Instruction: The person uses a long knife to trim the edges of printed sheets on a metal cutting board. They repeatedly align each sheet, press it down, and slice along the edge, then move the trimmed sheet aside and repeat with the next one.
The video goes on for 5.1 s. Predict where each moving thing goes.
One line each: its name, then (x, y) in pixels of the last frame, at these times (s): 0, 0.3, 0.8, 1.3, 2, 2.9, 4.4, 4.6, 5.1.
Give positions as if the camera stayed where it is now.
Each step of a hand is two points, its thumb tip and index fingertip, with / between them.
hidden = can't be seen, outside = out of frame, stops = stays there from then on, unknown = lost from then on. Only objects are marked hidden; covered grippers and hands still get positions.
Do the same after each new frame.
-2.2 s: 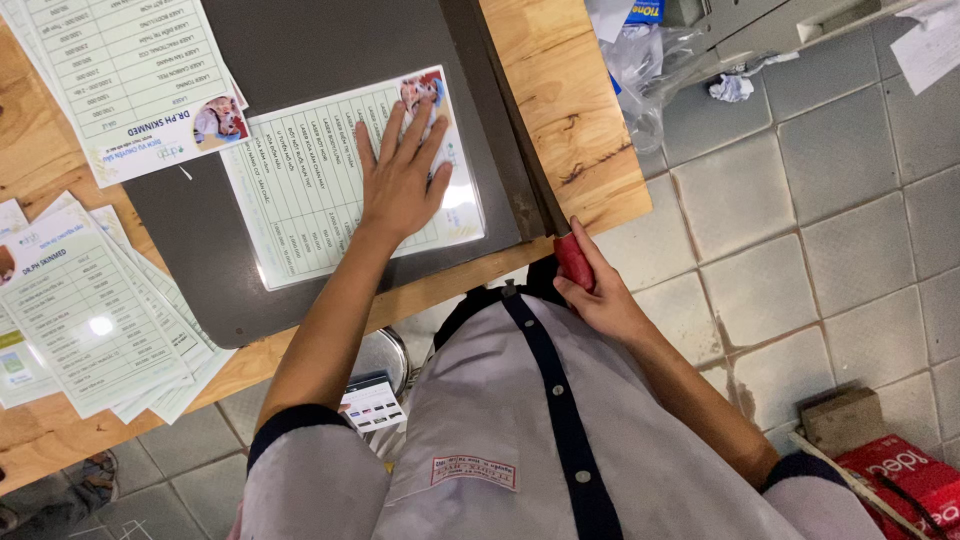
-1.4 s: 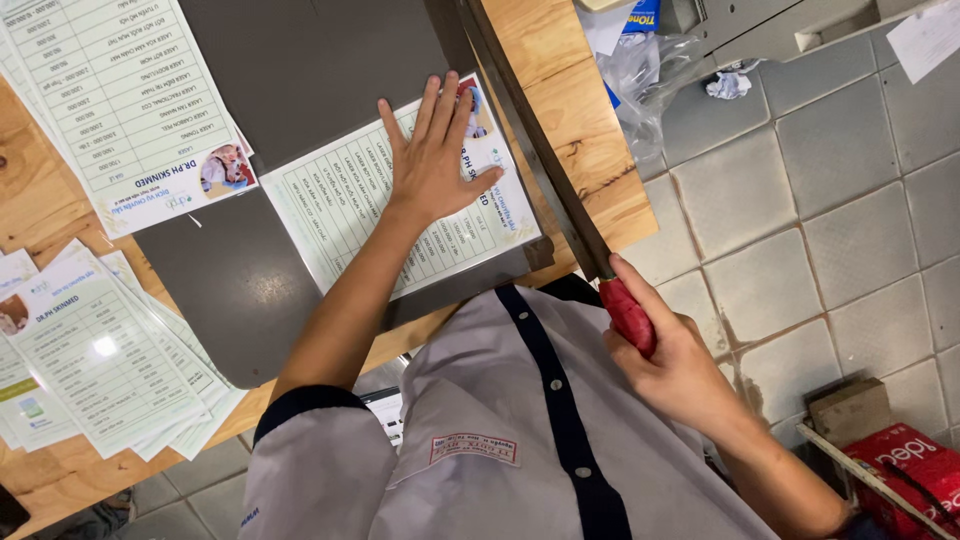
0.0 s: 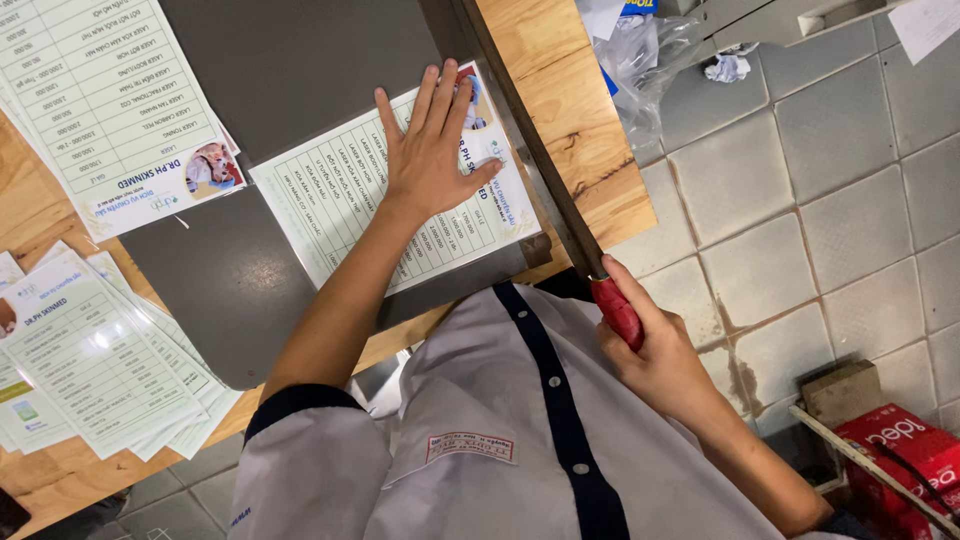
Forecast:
paper cutter blade arm with red handle: (546, 171) (550, 171) (548, 173) (548, 172) (547, 173) (550, 175) (522, 168) (525, 166) (551, 150)
laminated price sheet with laser treatment photo: (394, 185) (394, 178) (393, 176) (393, 175) (393, 176) (395, 175) (391, 174) (379, 212) (397, 172)
left hand: (499, 172)/(463, 83) (498, 209)/(459, 79) (497, 206)/(459, 77) (497, 208)/(457, 77) (499, 205)/(457, 75) (499, 205)/(456, 77) (496, 198)/(451, 76) (455, 155)/(440, 102) (442, 100)/(431, 78)
right hand: (600, 336)/(605, 255) (601, 332)/(606, 252) (599, 330)/(602, 248) (598, 329)/(603, 251) (599, 328)/(603, 249) (602, 327)/(606, 252) (570, 298)/(572, 242) (574, 308)/(578, 243) (622, 345)/(639, 254)

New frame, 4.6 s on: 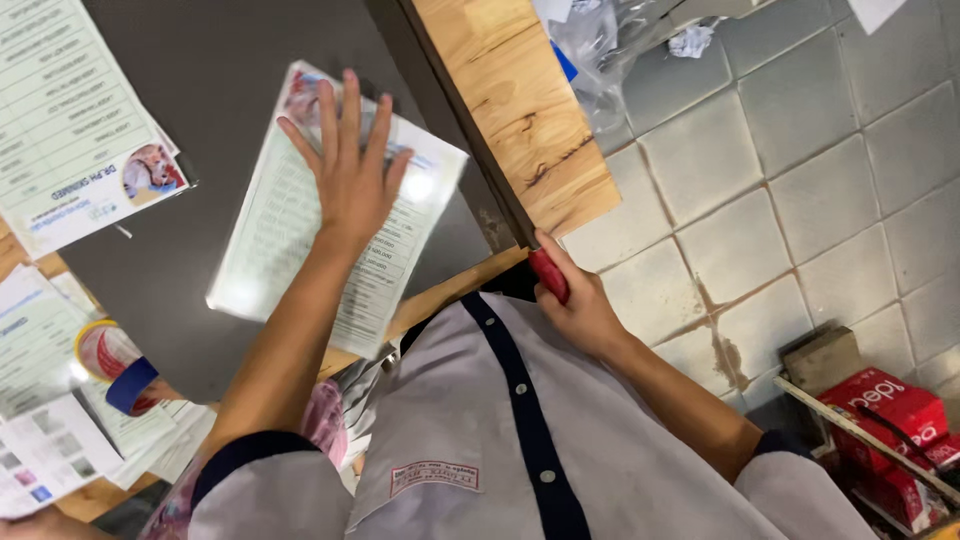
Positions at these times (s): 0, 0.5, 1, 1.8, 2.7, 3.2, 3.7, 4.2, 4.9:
paper cutter blade arm with red handle: (483, 153) (501, 134) (504, 128) (506, 137) (500, 139) (502, 142) (507, 143) (511, 144) (496, 143)
laminated price sheet with laser treatment photo: (339, 210) (357, 169) (376, 137) (376, 135) (369, 130) stops
left hand: (413, 147)/(390, 94) (395, 92)/(383, 70) (405, 51)/(385, 2) (407, 49)/(388, 3) (399, 65)/(392, 57) (456, 174)/(401, 61) (458, 172)/(403, 60) (460, 173)/(406, 62) (458, 168)/(396, 65)
right hand: (543, 293)/(542, 227) (585, 324)/(595, 232) (592, 320)/(600, 232) (589, 319)/(598, 233) (582, 314)/(589, 230) (581, 310)/(588, 230) (583, 309)/(590, 227) (588, 310)/(593, 229) (544, 270)/(549, 216)

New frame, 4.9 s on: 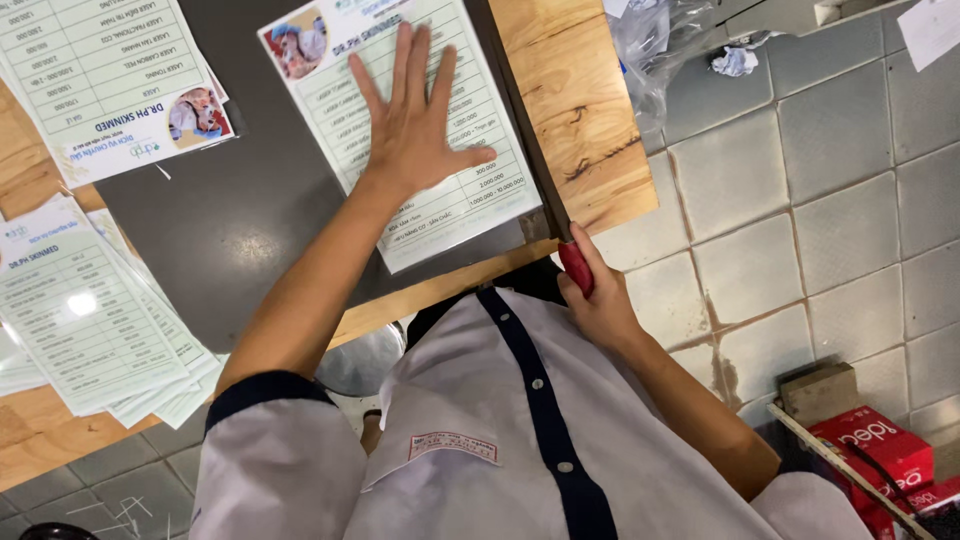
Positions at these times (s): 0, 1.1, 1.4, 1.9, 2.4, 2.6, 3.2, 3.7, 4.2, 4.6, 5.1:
paper cutter blade arm with red handle: (533, 144) (535, 115) (538, 119) (536, 117) (535, 118) (540, 123) (538, 128) (522, 135) (540, 122) (534, 97) (533, 106)
laminated price sheet with laser treatment photo: (408, 114) (387, 162) (387, 159) (385, 157) (383, 151) (384, 150) (380, 151) (382, 153) (356, 165) (400, 114) (404, 104)
left hand: (492, 165)/(444, 51) (480, 132)/(459, 62) (481, 130)/(460, 59) (481, 128)/(460, 57) (487, 155)/(456, 56) (488, 162)/(457, 55) (487, 166)/(455, 57) (484, 160)/(449, 51) (405, 100)/(422, 82) (451, 70)/outside (457, 62)/outside
right hand: (564, 278)/(577, 225) (594, 302)/(609, 226) (593, 307)/(610, 231) (587, 303)/(604, 225) (586, 301)/(600, 223) (588, 301)/(600, 224) (584, 300)/(598, 225) (553, 270)/(565, 213) (592, 303)/(608, 226) (601, 297)/(625, 216) (600, 301)/(620, 221)

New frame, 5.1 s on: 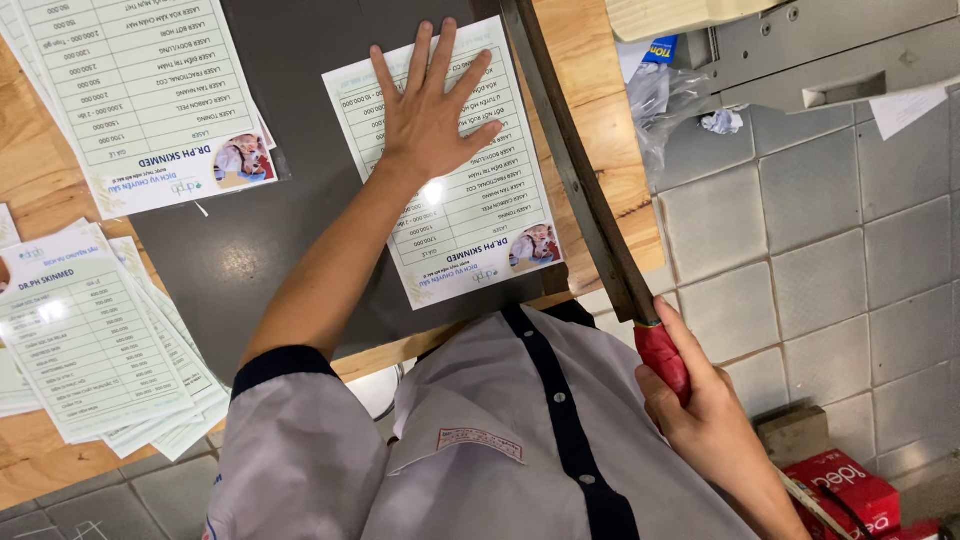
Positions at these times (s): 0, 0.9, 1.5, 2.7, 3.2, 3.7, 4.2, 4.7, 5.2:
paper cutter blade arm with red handle: (582, 187) (584, 186) (584, 186) (585, 198) (584, 195) (562, 198) (566, 198) (561, 181) (560, 175)
laminated price sheet with laser treatment photo: (447, 165) (446, 161) (447, 159) (443, 155) (442, 153) (446, 156) (445, 146) (434, 224) (132, 93)
left hand: (502, 132)/(485, 55) (503, 130)/(487, 49) (504, 128)/(487, 47) (544, 239)/(520, 147) (542, 240)/(521, 147) (543, 238)/(520, 141) (532, 285)/(525, 221) (476, 355)/(491, 319) (102, 184)/(72, 150)
right hand: (641, 378)/(659, 301) (639, 377)/(656, 300) (632, 370)/(652, 297) (637, 377)/(655, 301) (635, 375)/(652, 299) (586, 328)/(602, 276) (588, 318)/(605, 264) (593, 320)/(617, 261) (601, 321)/(625, 264)

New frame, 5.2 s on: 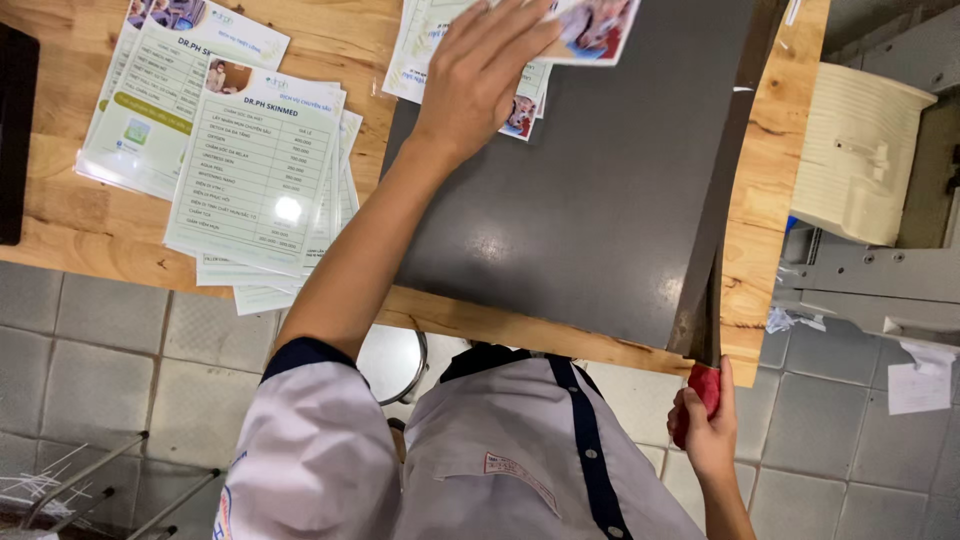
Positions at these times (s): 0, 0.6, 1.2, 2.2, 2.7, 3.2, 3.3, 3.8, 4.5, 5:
paper cutter blade arm with red handle: (717, 262) (736, 223) (735, 221) (787, 250) (769, 251) (754, 256) (759, 255) (757, 257) stops
laminated price sheet with laser treatment photo: (547, 23) (522, 15) stops
laminated price sheet with brown photo: (255, 162) (262, 178) (117, 125) (585, 219) (591, 214) (591, 215) (590, 215) (592, 212) stops
left hand: (516, 57)/(546, 26) (259, 186)/(168, 182) (58, 169)/(8, 151) (681, 251)/(684, 188) (684, 245)/(700, 184) (683, 246)/(699, 184) (683, 245)/(698, 183) (684, 244)/(699, 181) (670, 267)/(698, 180) (669, 267)/(699, 180)
right hand: (691, 395)/(730, 359) (690, 402)/(739, 371) (695, 413)/(737, 377) (753, 395)/(795, 341) (744, 400)/(785, 343) (734, 401)/(765, 345) (738, 397)/(771, 343) stops

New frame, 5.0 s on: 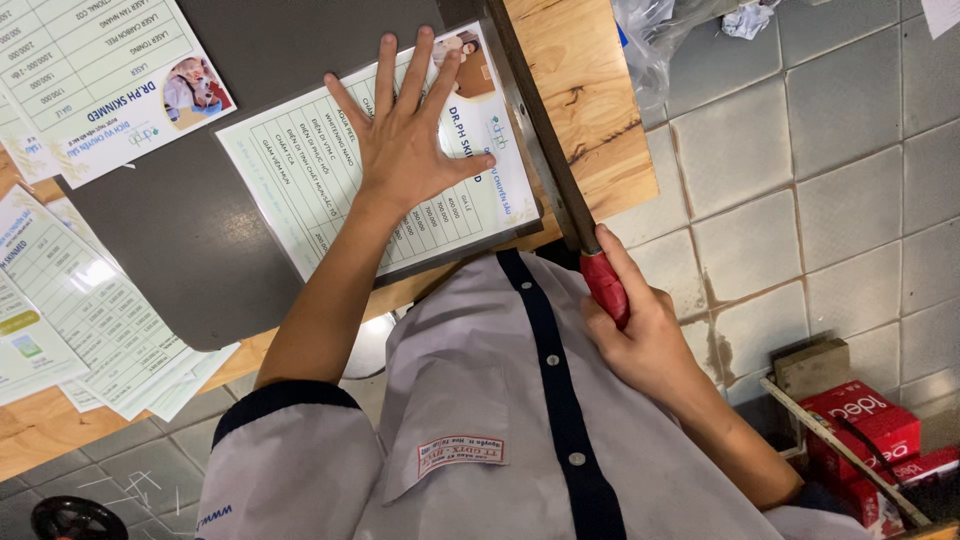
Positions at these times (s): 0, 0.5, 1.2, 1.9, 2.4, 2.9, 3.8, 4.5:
paper cutter blade arm with red handle: (543, 141) (542, 147) (556, 144) (555, 95) (565, 105) (562, 108) (560, 118) (563, 121)
laminated price sheet with brown photo: (381, 160) (382, 159) (337, 176) (408, 101) (410, 88) (408, 85) stops
left hand: (492, 176)/(456, 55) (489, 176)/(452, 55) (429, 134)/(438, 107) (452, 13)/outside (458, 4)/outside (458, 4)/outside (505, 133)/(473, 39) (514, 169)/(479, 49)
right hand: (589, 308)/(600, 227) (589, 309)/(599, 235) (594, 307)/(614, 223) (616, 343)/(642, 221) (623, 328)/(642, 229) (621, 325)/(638, 227) stops

